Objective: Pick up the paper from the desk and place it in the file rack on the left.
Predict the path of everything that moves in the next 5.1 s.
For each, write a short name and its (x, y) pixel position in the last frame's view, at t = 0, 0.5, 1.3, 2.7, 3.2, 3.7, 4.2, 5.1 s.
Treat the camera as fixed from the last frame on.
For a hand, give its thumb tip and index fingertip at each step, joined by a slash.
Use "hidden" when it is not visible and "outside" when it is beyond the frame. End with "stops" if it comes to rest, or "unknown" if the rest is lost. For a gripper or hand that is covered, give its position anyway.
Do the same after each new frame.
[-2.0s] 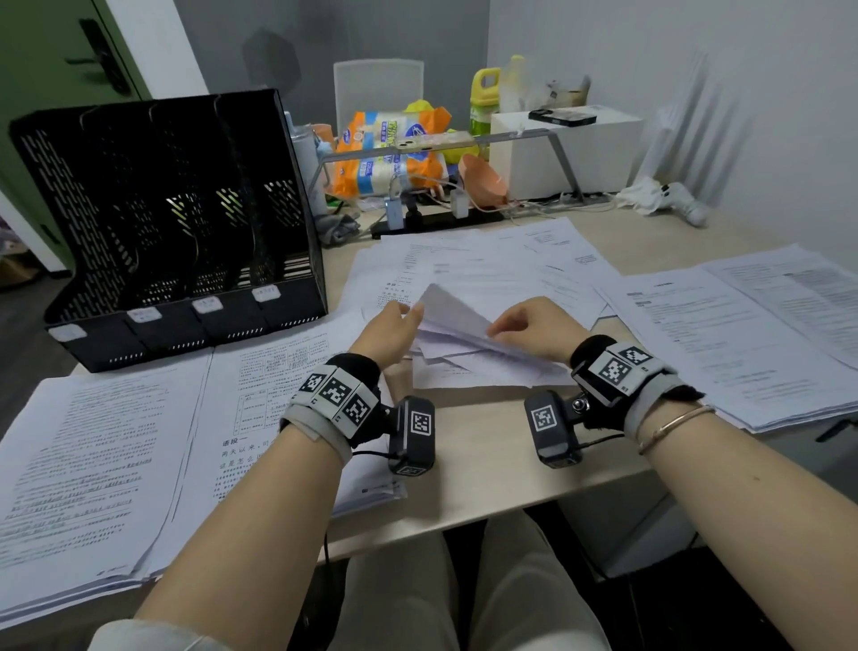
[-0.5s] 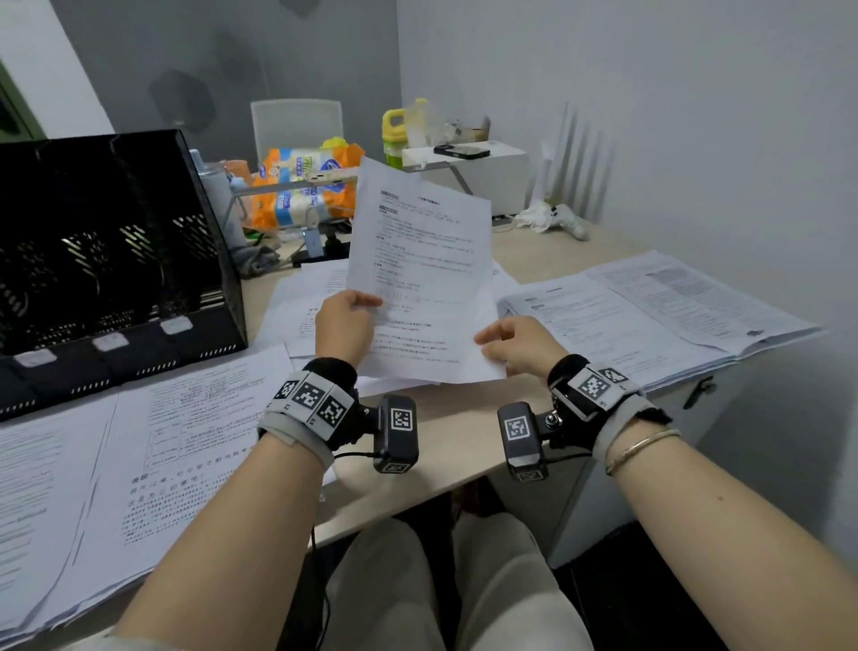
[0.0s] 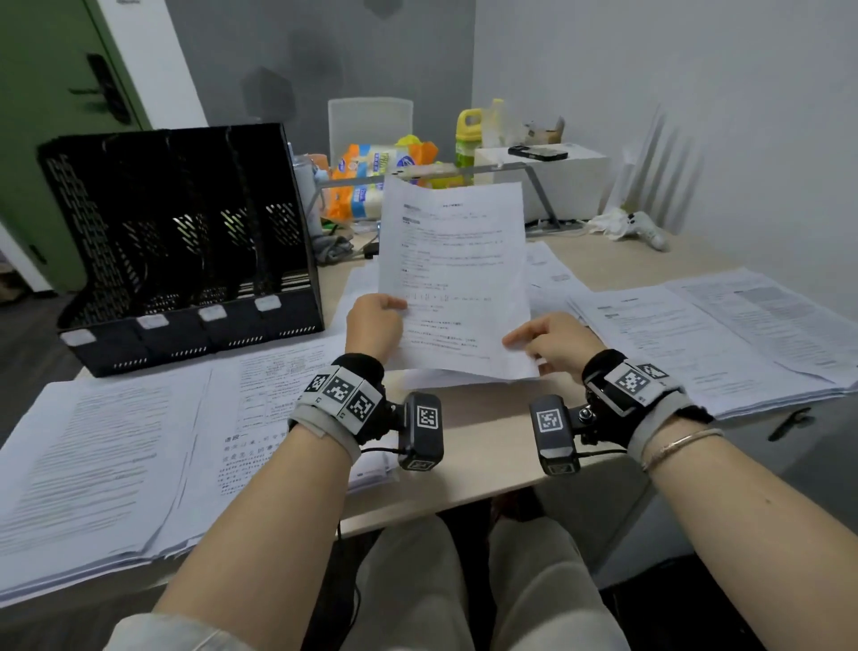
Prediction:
printed sheet with bold headings: (453, 279) (463, 268) (649, 288) (681, 342) stops
printed sheet with table and large characters: hidden hidden (425, 297) (425, 297) (425, 297) (425, 297) (426, 299) (497, 337)
left hand: (379, 321)/(405, 302) (412, 309)/(425, 283) (622, 327)/(623, 306) (619, 331)/(620, 314) (467, 319)/(470, 303) (387, 359)/(389, 345) (383, 361)/(388, 348) (457, 364)/(446, 375)
right hand: (539, 353)/(505, 345) (559, 314)/(559, 298) (732, 332)/(725, 314) (640, 326)/(633, 316) (499, 335)/(492, 326) (456, 349)/(464, 332) (465, 333)/(472, 336) (565, 351)/(590, 336)

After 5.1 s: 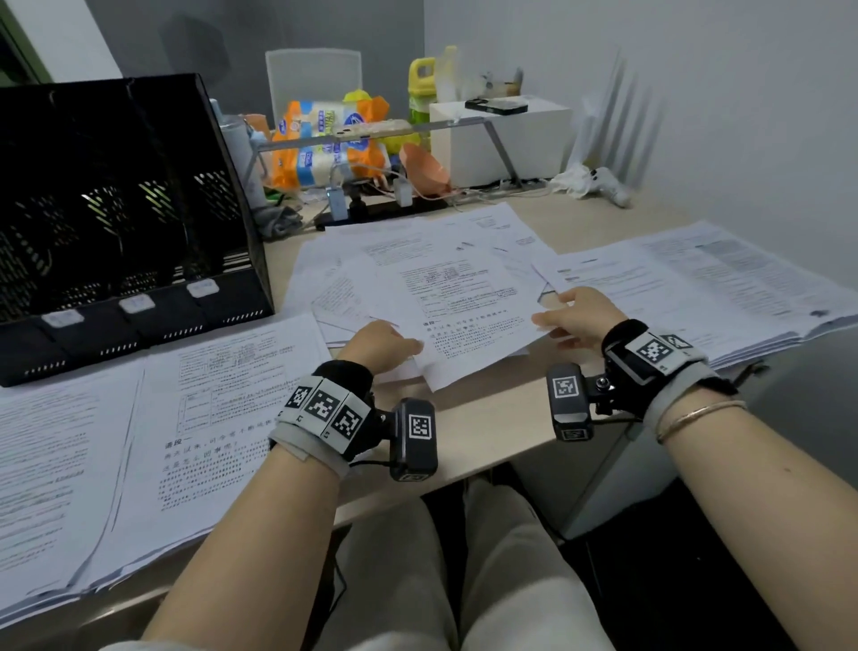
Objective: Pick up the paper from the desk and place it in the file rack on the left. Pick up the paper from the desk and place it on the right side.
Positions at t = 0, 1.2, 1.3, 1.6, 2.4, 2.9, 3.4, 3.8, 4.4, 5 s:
printed sheet with table and large characters: (463, 309) (486, 232) (494, 243) (504, 252) (343, 228) (239, 260) (225, 322) (241, 365) (254, 401) (224, 414)
left hand: (420, 341)/(410, 354) (450, 315)/(470, 299) (452, 318)/(474, 299) (450, 316)/(473, 294) (287, 338)/(306, 291) (140, 385)/(171, 333) (94, 411)/(129, 373) (130, 409)/(125, 398) (209, 421)/(203, 431) (353, 296)/(371, 321)
right hand: (533, 320)/(558, 302) (574, 323)/(556, 307) (575, 321)/(557, 304) (578, 323)/(562, 307) (431, 314)/(438, 277) (335, 328)/(331, 281) (298, 332)/(295, 310) (322, 388)/(322, 371) (322, 381)/(336, 383) (459, 334)/(452, 318)

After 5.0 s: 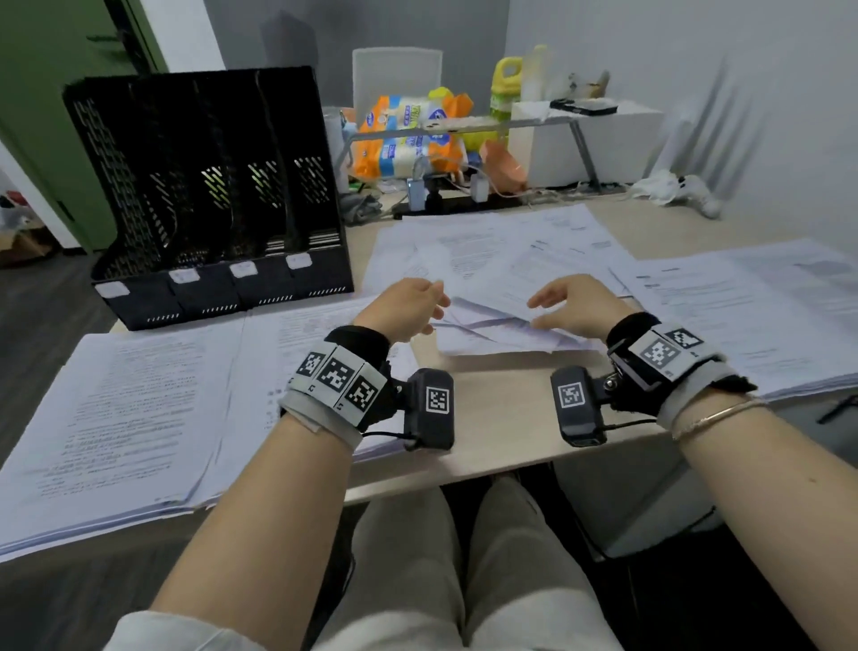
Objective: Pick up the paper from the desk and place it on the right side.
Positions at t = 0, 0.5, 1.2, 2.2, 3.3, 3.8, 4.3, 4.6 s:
second printed sheet with bold headings: (530, 279) (559, 276) (568, 297) (508, 227) (575, 228) (741, 243) (787, 298) (766, 311)
left hand: (443, 277)/(454, 304) (489, 276)/(495, 311) (494, 269)/(490, 295) (429, 293)/(443, 255) (514, 299)/(545, 291) (668, 299)/(693, 281) (751, 349)/(730, 330) (750, 364)/(743, 352)
right hand: (535, 326)/(529, 311) (598, 318)/(574, 317) (647, 328)/(640, 330) (559, 317)/(545, 306) (676, 299)/(657, 280) (778, 314)/(762, 306) outside/(838, 325) (857, 357)/(843, 339)

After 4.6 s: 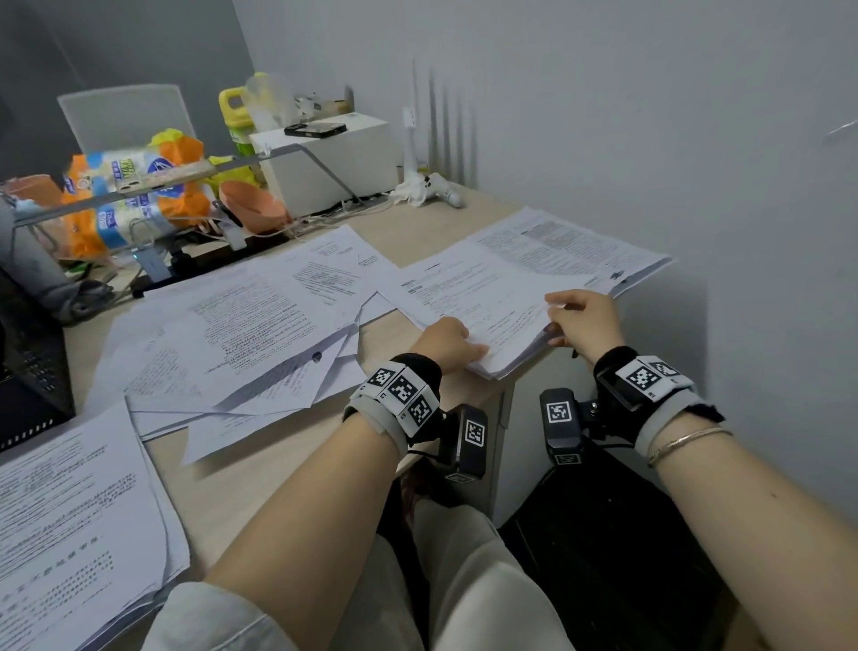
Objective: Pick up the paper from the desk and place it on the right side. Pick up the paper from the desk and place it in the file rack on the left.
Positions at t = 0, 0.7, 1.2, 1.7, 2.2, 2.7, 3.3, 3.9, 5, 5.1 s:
second printed sheet with bold headings: (480, 298) (462, 306) stops
printed sheet with dense paragraphs: (248, 326) (248, 326) (248, 326) (241, 331) (242, 347) (277, 345) (228, 259) (220, 248) (209, 295) (155, 303)
left hand: (484, 348)/(468, 344) (427, 346)/(414, 357) (259, 365)/(261, 375) (176, 406)/(161, 394) (154, 358)/(176, 366) (191, 421)/(217, 385) (148, 411)/(181, 361) (137, 412)/(169, 360) (112, 426)/(117, 365) (41, 453)/(45, 390)
right hand: (555, 312)/(544, 298) (489, 300)/(465, 287) (329, 328)/(306, 329) (261, 394)/(267, 386) (257, 374)/(272, 381) (320, 372)/(328, 369) (349, 338)/(314, 336) (341, 334)/(309, 331) (300, 363)/(274, 357) (264, 374)/(234, 372)

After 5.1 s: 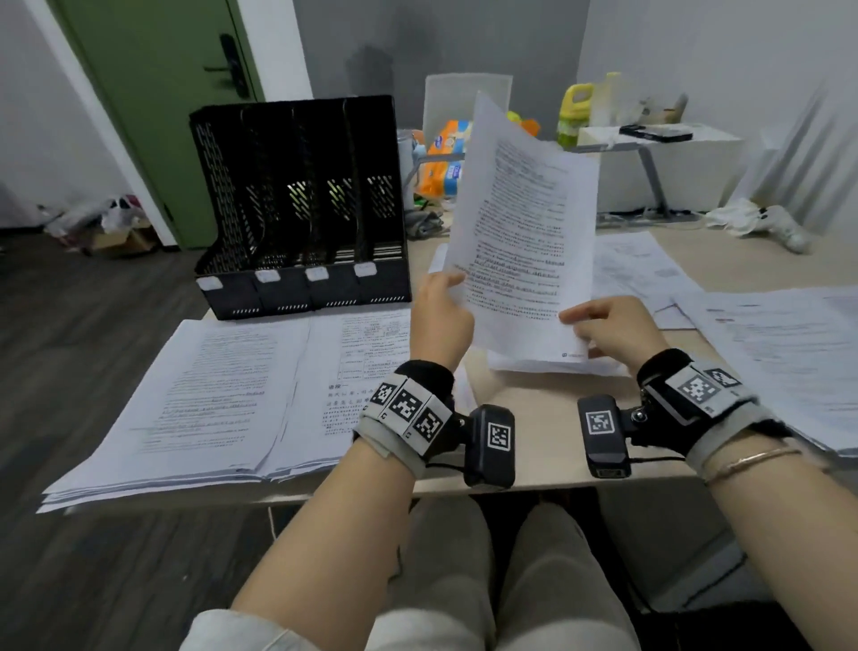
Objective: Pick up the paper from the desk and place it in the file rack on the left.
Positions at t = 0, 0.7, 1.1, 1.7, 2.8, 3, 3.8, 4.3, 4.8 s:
printed sheet with dense paragraphs: (523, 242) (318, 256) (233, 320) (228, 383) (211, 395) stops
two-column printed sheet with dark spot: hidden (556, 300) (556, 300) (556, 300) (556, 300) (556, 300) (540, 298) (573, 334) (541, 275)
left hand: (447, 313)/(459, 273) (223, 338)/(242, 298) (115, 387)/(152, 352) (136, 398)/(148, 385) (387, 319)/(393, 313) (442, 318)/(445, 313) (534, 339)/(516, 315) (510, 350)/(531, 344) (459, 327)/(487, 305)
right hand: (586, 330)/(561, 318) (384, 319)/(371, 292) (293, 361)/(292, 336) (269, 415)/(289, 392) (411, 330)/(412, 319) (482, 332)/(484, 320) (600, 340)/(607, 360) (543, 322)/(537, 354) (582, 333)/(573, 327)

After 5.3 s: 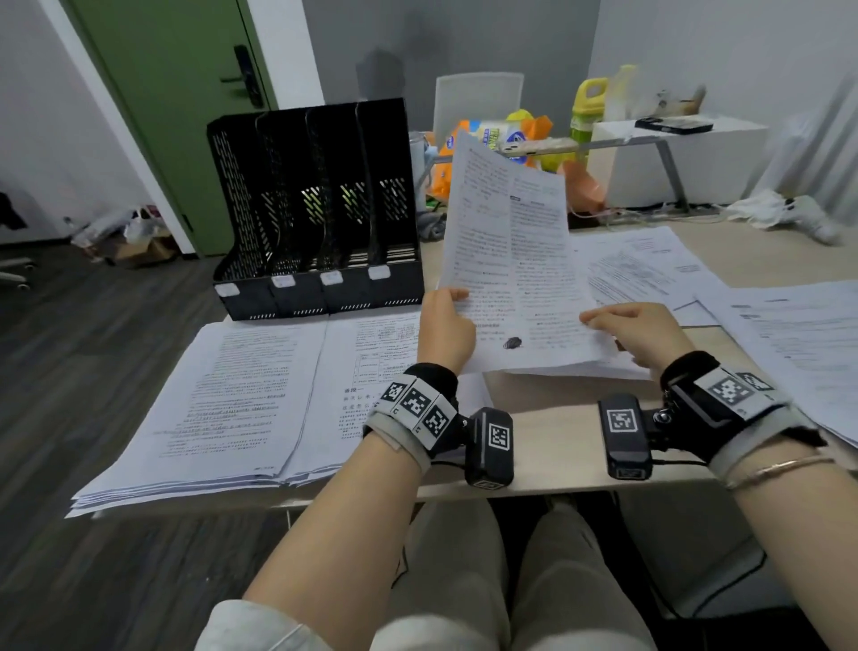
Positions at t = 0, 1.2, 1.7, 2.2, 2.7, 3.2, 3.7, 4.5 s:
two-column printed sheet with dark spot: (516, 262) (813, 223) outside outside outside outside stops
left hand: (451, 323)/(465, 293) (776, 301)/(796, 261) outside outside outside outside (699, 307)/(670, 274) (514, 297)/(500, 284)
right hand: (594, 317)/(582, 313) outside outside outside outside outside (704, 317)/(715, 292) (571, 338)/(565, 321)

